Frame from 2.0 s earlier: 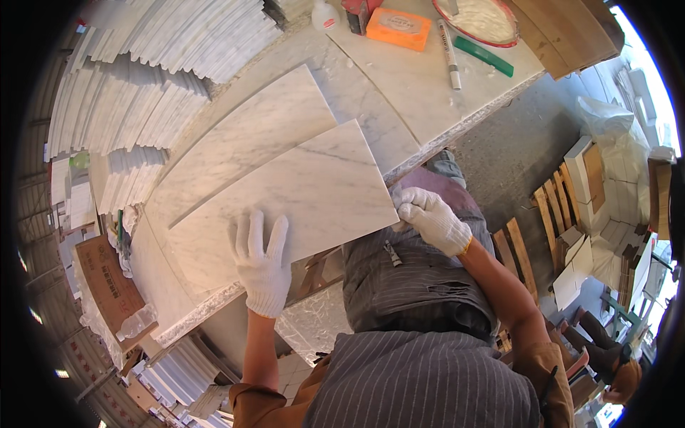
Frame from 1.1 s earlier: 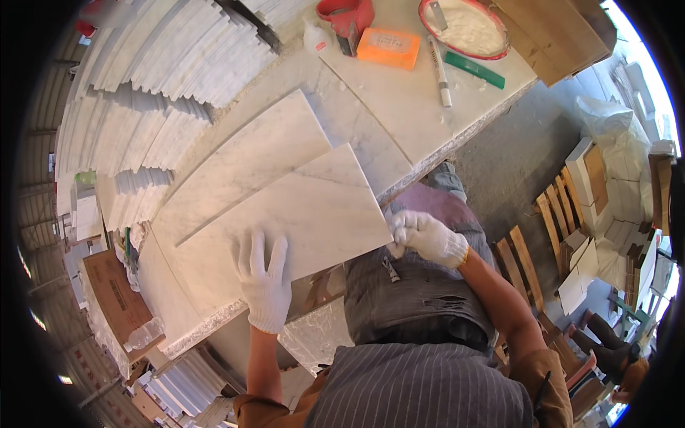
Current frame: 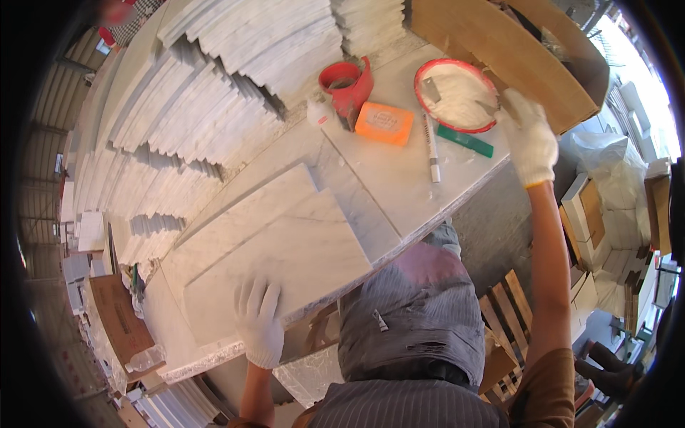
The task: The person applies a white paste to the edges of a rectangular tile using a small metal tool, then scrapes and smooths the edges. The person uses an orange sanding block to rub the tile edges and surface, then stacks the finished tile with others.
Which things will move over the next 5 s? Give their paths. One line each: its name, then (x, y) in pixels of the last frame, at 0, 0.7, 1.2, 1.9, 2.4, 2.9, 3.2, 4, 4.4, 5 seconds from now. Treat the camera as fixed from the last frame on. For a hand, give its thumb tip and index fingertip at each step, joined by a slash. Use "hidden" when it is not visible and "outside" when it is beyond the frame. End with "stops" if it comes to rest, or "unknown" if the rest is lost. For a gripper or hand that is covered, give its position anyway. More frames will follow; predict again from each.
orange sanding block: (384, 123) (380, 117) (435, 191) (365, 216) (372, 225) (377, 231) (372, 222) (360, 219) (366, 224) (367, 238)
left hand: (272, 307)/(275, 284) (301, 313)/(288, 275) (298, 289)/(282, 250) (295, 257)/(281, 228) (294, 255)/(281, 223) (294, 225)/(280, 194) stops
right hand: (501, 113)/(505, 101) (400, 137)/(395, 111) (441, 209)/(444, 177) (382, 232)/(383, 215) (385, 238)/(383, 215) (386, 247)/(389, 209) (382, 242)/(386, 201) (374, 243)/(378, 196) (374, 246)/(382, 199) (379, 266)/(388, 215)

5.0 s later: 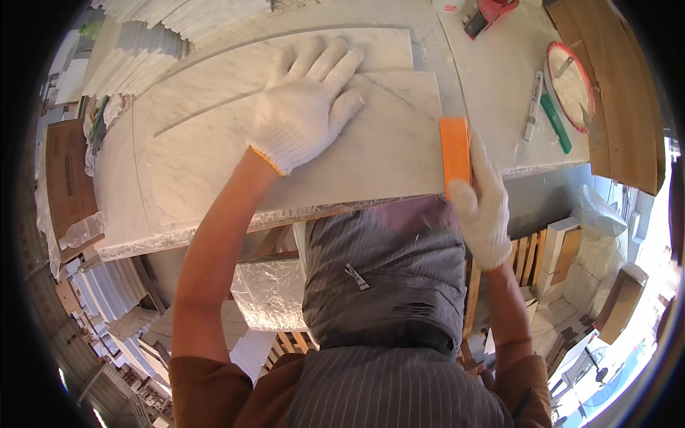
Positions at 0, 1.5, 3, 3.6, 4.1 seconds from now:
white marble tile: (302, 148) (304, 146) (291, 68) (291, 77) (280, 73)
orange sanding block: (456, 155) (480, 194) (512, 55) (411, 46) (450, 44)
left hand: (355, 94)/(356, 51) (355, 185)/(379, 135) (318, 78)/(297, 52) (323, 83)/(293, 65) (324, 73)/(291, 58)
right hand: (449, 193)/(475, 143) (464, 211)/(450, 194) (540, 97)/(493, 9) (487, 81)/outside (504, 89)/(454, 5)

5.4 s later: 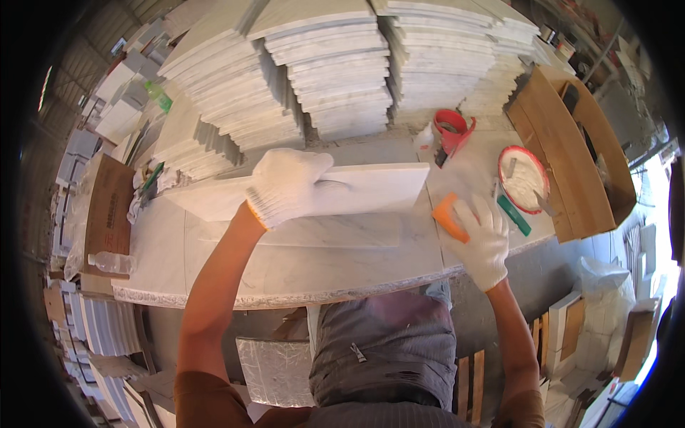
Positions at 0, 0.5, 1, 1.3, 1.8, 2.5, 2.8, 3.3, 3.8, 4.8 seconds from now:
white marble tile: (316, 193) (312, 205) (313, 236) (320, 248) (317, 251) (311, 250) (311, 248) (309, 254) (295, 266) (284, 267)
left hand: (346, 188)/(311, 180) (345, 209)/(312, 200) (336, 269)/(329, 246) (339, 296)/(342, 264) (335, 284)/(345, 263) (364, 337)/(360, 322) (340, 332)/(335, 320) (333, 296)/(348, 285) (305, 293)/(301, 274) (266, 321)/(279, 296)
right hand: (451, 233)/(462, 201) (410, 202)/(420, 161) (449, 263)/(447, 243) (432, 312)/(425, 302) (407, 295)/(395, 287) (414, 277)/(403, 275) (414, 277)/(405, 274) (415, 282)/(404, 282) (404, 315)/(393, 308) (333, 310)/(332, 303)

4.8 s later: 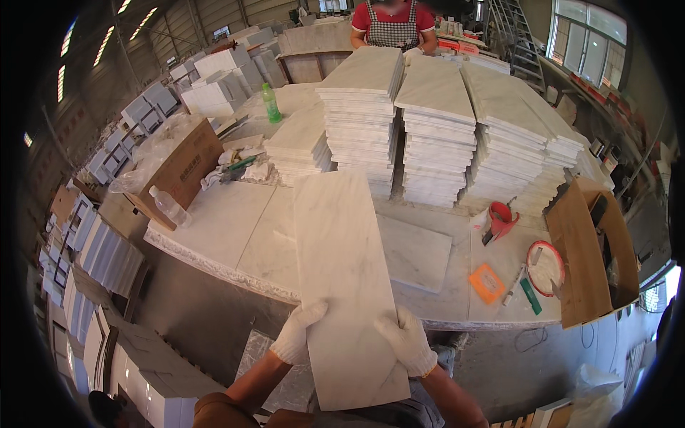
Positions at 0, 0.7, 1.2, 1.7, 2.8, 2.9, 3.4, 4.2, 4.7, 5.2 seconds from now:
white marble tile: (345, 280) (276, 176) (308, 131) (318, 127) (299, 132) stops
white marble tile: (407, 254) (407, 254) (407, 254) (407, 254) (362, 251) (363, 247) (369, 244) (372, 247) (373, 264) (371, 264)
left hand: (326, 308)/(337, 297) (253, 174)/(260, 175) (291, 110)/(298, 112) (305, 103)/(311, 104) (325, 226)/(321, 206) (335, 237)/(330, 212) (462, 307)/(473, 277) (287, 223)/(275, 215) (282, 253)/(266, 238) (453, 289)/(455, 256)
right hand: (379, 321)/(378, 317) (400, 250)/(403, 230) (399, 252)/(401, 235) (395, 251)/(400, 232) (398, 248)/(398, 233) (395, 261)/(394, 248) (442, 354)/(436, 347) (435, 305)/(441, 293) (456, 309)/(455, 299) (485, 313)/(481, 306)

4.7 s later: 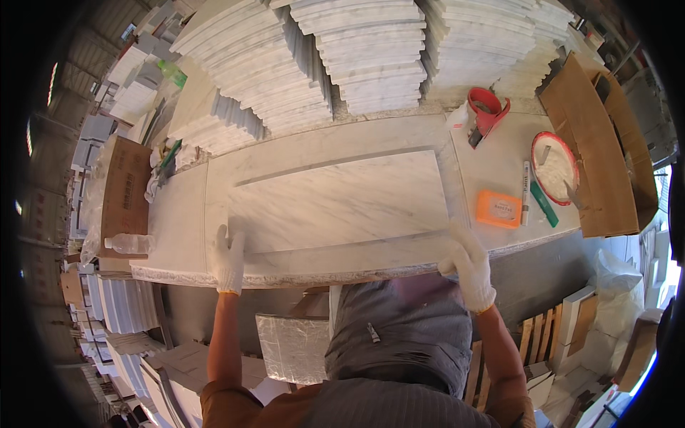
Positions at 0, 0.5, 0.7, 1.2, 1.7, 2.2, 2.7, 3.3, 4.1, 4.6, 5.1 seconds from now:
left hand: (240, 233)/(221, 223) (445, 213)/(436, 170) (453, 215)/(448, 173) (255, 224)/(230, 207) (413, 244)/(400, 199) (279, 214)/(249, 192) (445, 281)/(446, 248) (365, 277)/(363, 262) (275, 197)/(259, 182) (320, 266)/(314, 250) (369, 275)/(363, 253)
right hand: (454, 242)/(451, 225) (491, 238)/(485, 226) (490, 225)/(485, 213) (473, 225)/(466, 214) (472, 224)/(468, 213) (469, 224)/(465, 215) (479, 221)/(477, 208) (478, 220)/(478, 207) (472, 223)/(467, 215) stops

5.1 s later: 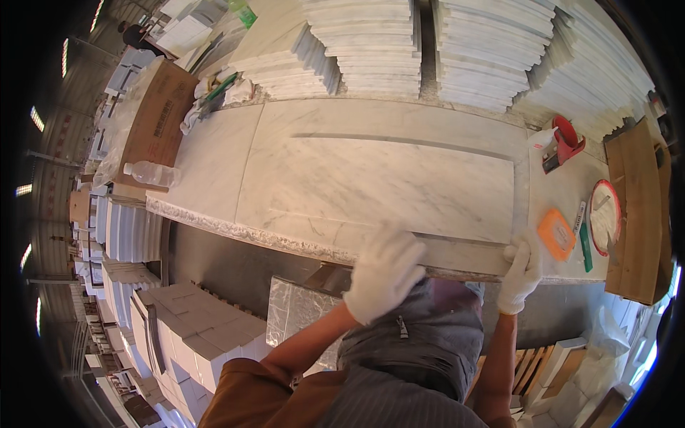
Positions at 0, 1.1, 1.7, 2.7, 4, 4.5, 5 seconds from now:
white marble tile: (398, 186) (398, 186) (406, 185) (409, 185) (414, 188) stops
left hand: (420, 270)/(423, 245) (433, 293)/(439, 281) (422, 245)/(430, 227) (446, 254)/(454, 231) (498, 254)/(509, 227) (421, 174)/(407, 137) (403, 202)/(400, 165)
right hand: (525, 244)/(523, 233) (521, 247)/(521, 234) (481, 298)/(478, 285) (471, 294)/(468, 281) (474, 288)/(469, 278) (477, 293)/(473, 281) (469, 289)/(465, 277)

